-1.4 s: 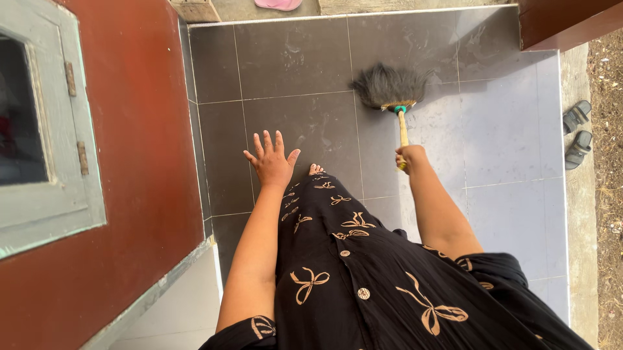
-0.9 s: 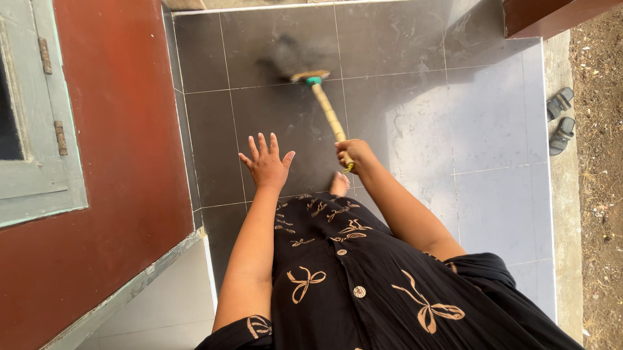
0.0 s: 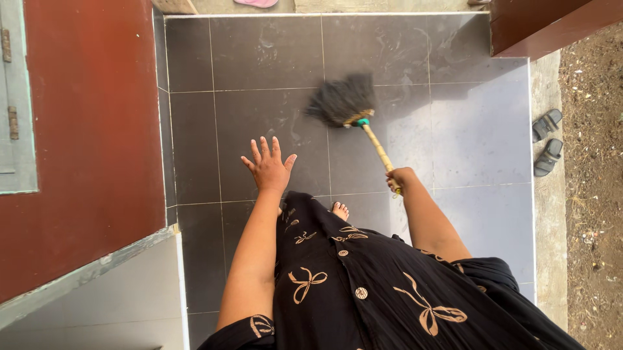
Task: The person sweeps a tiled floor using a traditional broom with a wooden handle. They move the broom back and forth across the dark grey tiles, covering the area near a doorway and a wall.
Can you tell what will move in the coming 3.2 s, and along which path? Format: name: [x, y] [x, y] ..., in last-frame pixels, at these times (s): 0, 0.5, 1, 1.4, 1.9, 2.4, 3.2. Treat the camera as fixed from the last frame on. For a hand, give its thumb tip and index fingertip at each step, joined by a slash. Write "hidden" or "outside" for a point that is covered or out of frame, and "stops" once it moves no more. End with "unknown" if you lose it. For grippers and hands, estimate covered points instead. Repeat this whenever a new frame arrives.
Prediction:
black-bristled broom with wooden handle: [363, 123] [428, 118] [384, 91] [361, 116] [425, 111] [416, 77] [386, 54]
left hand: [295, 155]/[274, 139] [332, 153]/[310, 135] [347, 151]/[325, 133] [347, 154]/[325, 137] [356, 150]/[335, 131] [373, 127]/[354, 107] [364, 90]/[345, 74]
right hand: [383, 172]/[384, 175] [422, 156]/[421, 157] [392, 146]/[393, 148] [388, 155]/[388, 157] [425, 154]/[425, 155] [417, 130]/[424, 128] [399, 104]/[405, 98]

